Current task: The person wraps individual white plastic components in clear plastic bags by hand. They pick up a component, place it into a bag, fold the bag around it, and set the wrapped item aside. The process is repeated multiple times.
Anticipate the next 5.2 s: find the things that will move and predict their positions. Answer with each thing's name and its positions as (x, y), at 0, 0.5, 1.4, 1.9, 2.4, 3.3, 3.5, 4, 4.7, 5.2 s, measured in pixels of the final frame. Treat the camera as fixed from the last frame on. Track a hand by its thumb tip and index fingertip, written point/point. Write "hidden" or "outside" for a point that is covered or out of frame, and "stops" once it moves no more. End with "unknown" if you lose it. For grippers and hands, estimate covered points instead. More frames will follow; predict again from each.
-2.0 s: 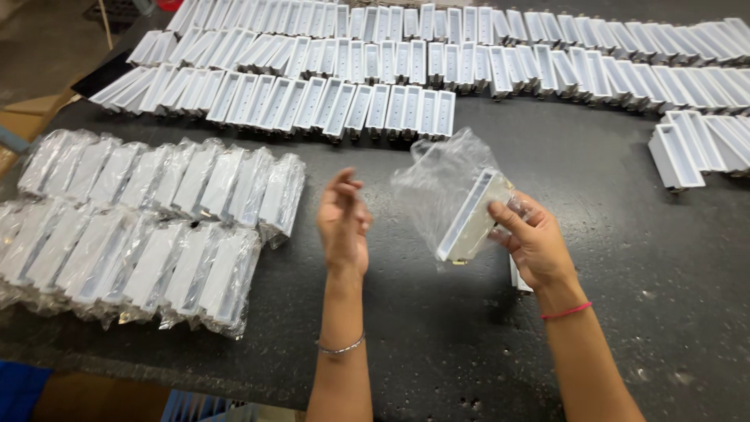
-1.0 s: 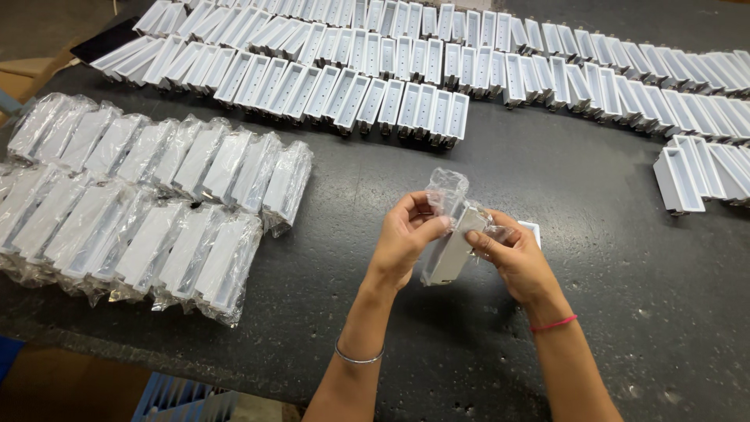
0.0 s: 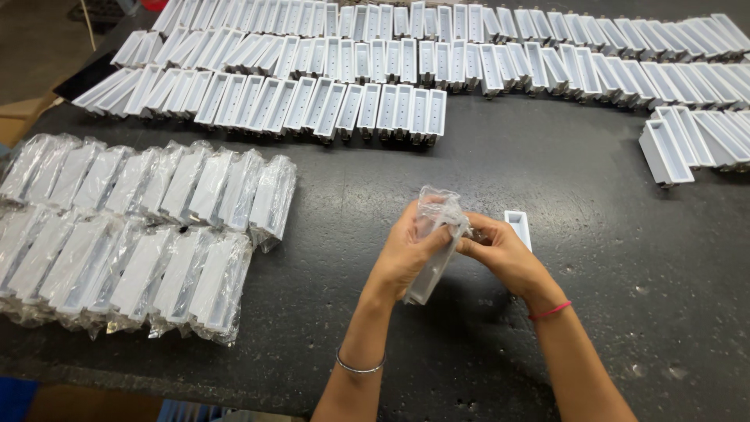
white plastic component: (431, 258) (447, 236) (450, 240) (448, 242) (444, 239) (450, 235) (450, 236) (450, 240) (448, 238) (443, 238)
clear plastic bag: (435, 238) (454, 226) (466, 235) (458, 238) (451, 235) (457, 231) (459, 231) (457, 236) (455, 234) (450, 234)
left hand: (452, 229)/(440, 197) (461, 235)/(444, 205) (459, 243)/(457, 224) (457, 247)/(454, 224) (450, 246)/(451, 215) (448, 244)/(460, 217) (451, 243)/(462, 216) (454, 246)/(465, 219) (454, 243)/(457, 229) (456, 239)/(445, 226)
right hand: (454, 244)/(442, 217) (479, 216)/(481, 194) (502, 203)/(480, 203) (475, 241)/(464, 220) (468, 230)/(459, 210) (476, 216)/(473, 217) (489, 215)/(475, 223) (472, 231)/(459, 211) (469, 224)/(459, 220) (469, 227)/(456, 223)

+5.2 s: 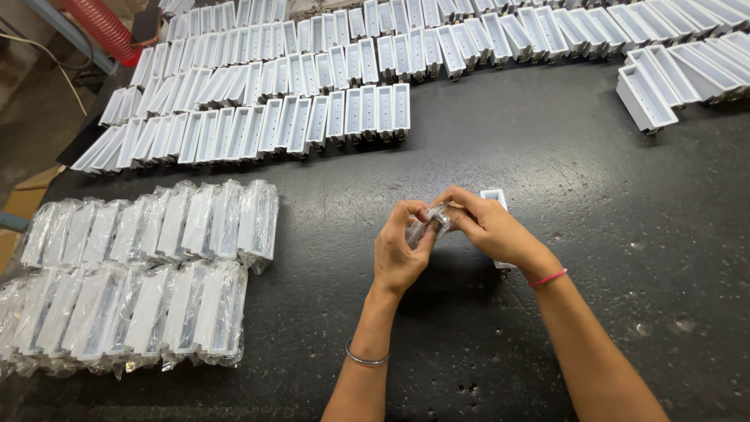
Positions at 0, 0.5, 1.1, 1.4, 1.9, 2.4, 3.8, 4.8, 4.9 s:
white plastic component: (424, 227) (425, 230) (425, 230) (424, 231) (427, 230) (426, 229) (430, 217) (109, 295) (107, 299)
clear plastic bag: (430, 223) (431, 224) (430, 225) (427, 226) (431, 226) (432, 226) (433, 213) (109, 295) (107, 299)
left hand: (437, 226)/(423, 216) (435, 231)/(425, 216) (433, 230)/(421, 212) (432, 231)/(421, 211) (443, 227)/(426, 213) (440, 229)/(427, 214) (445, 215)/(430, 203) (157, 236)/(137, 234) (149, 254)/(129, 247)
right hand: (447, 212)/(435, 210) (441, 226)/(437, 215) (438, 227)/(434, 210) (447, 221)/(436, 207) (448, 213)/(444, 207) (450, 211)/(452, 210) (460, 200)/(455, 196) (475, 175)/(478, 172) (475, 177)/(478, 174)

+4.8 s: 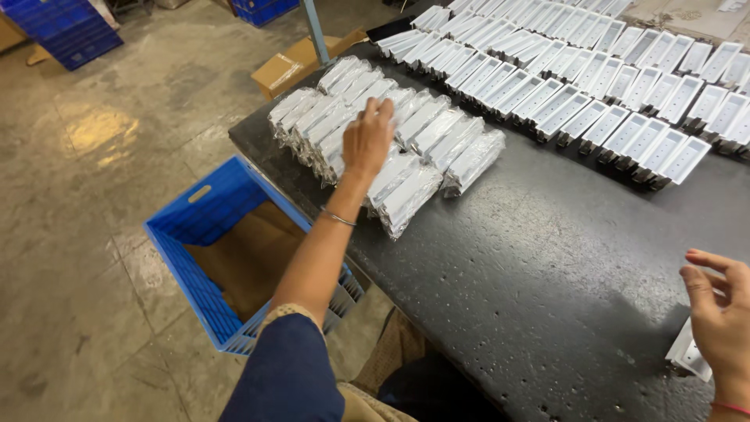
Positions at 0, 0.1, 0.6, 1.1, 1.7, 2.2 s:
white plastic component: (361, 135) (357, 137) (357, 144) (360, 151) hidden hidden
clear plastic bag: (361, 135) (357, 137) (357, 144) (360, 151) hidden hidden
left hand: (400, 121)/(392, 111) (385, 129)/(381, 115) (384, 133)/(384, 121) (538, 197)/(554, 172) (619, 262)/(626, 242) (612, 256)/(620, 241)
right hand: (693, 273)/(699, 274) (692, 275)/(698, 275) (711, 275)/(715, 274) outside (671, 314)/(735, 299) outside

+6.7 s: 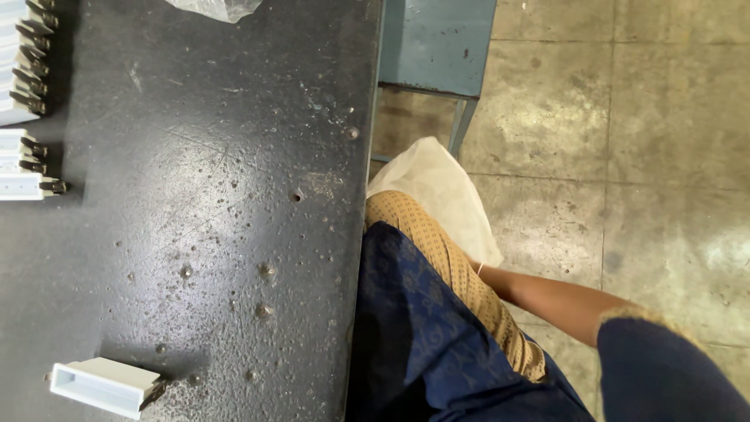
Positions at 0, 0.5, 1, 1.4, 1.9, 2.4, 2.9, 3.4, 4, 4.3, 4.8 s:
clear plastic bag: hidden hidden (461, 186) (396, 94) outside outside outside outside outside outside outside
right hand: (441, 272)/(420, 260) (456, 227)/(434, 198) (453, 192)/(457, 178) (394, 103)/(388, 99) outside (48, 403)/(50, 394) (53, 407)/(59, 391) outside outside outside outside

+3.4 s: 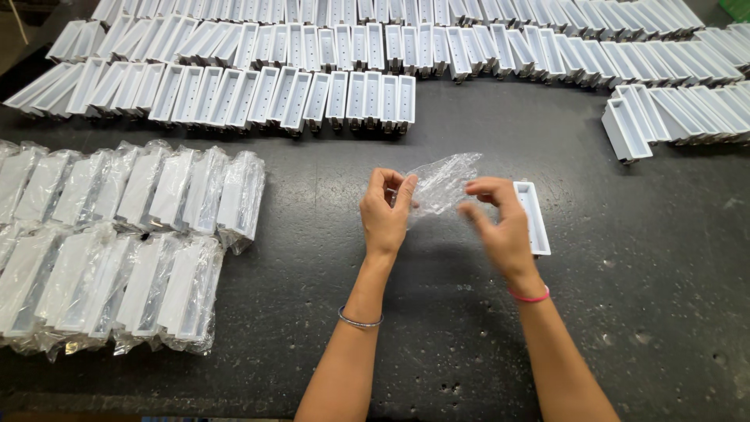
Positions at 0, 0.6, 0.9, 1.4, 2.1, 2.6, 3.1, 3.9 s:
white plastic component: (531, 218) (531, 218) (531, 218) (531, 218) (531, 218) (501, 222) (481, 231) (465, 196)
clear plastic bag: (441, 184) (419, 210) (424, 219) (429, 208) (398, 205) (410, 198) (412, 207) (433, 199)
left hand: (414, 178)/(405, 185) (374, 172)/(365, 178) (409, 202)/(393, 178) (398, 192)/(382, 180) (429, 216)/(431, 190) (417, 202)/(419, 196) (445, 217)/(468, 192) (462, 241)/(494, 197)
right hand: (464, 204)/(471, 187) (454, 221)/(452, 217) (458, 211)/(438, 200) (441, 241)/(459, 180) (452, 228)/(449, 197) (505, 222)/(505, 209) (481, 220)/(469, 214) (495, 202)/(475, 200)

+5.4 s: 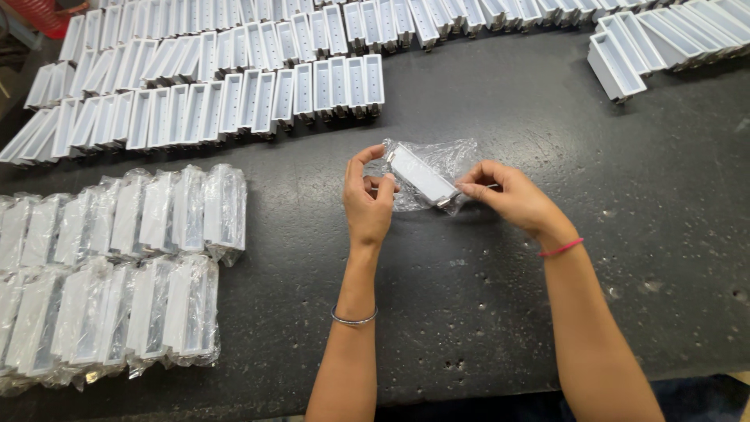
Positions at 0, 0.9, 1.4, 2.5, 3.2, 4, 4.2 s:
white plastic component: (421, 177) (433, 179) (436, 182) (440, 194) (430, 214) (456, 251) (452, 245)
clear plastic bag: (428, 175) (442, 172) (447, 175) (434, 206) (433, 218) (447, 240) (441, 230)
left hand: (390, 179)/(382, 151) (438, 193)/(441, 162) (441, 195)/(444, 164) (441, 195)/(413, 156) (435, 191)/(427, 188) (425, 185)/(425, 181) (386, 162)/(388, 164)
right hand: (462, 190)/(464, 191) (479, 185)/(489, 175) (496, 165)/(501, 165) (451, 195)/(451, 183) (447, 207)/(440, 177) (445, 221)/(430, 207) (447, 216)/(434, 208)

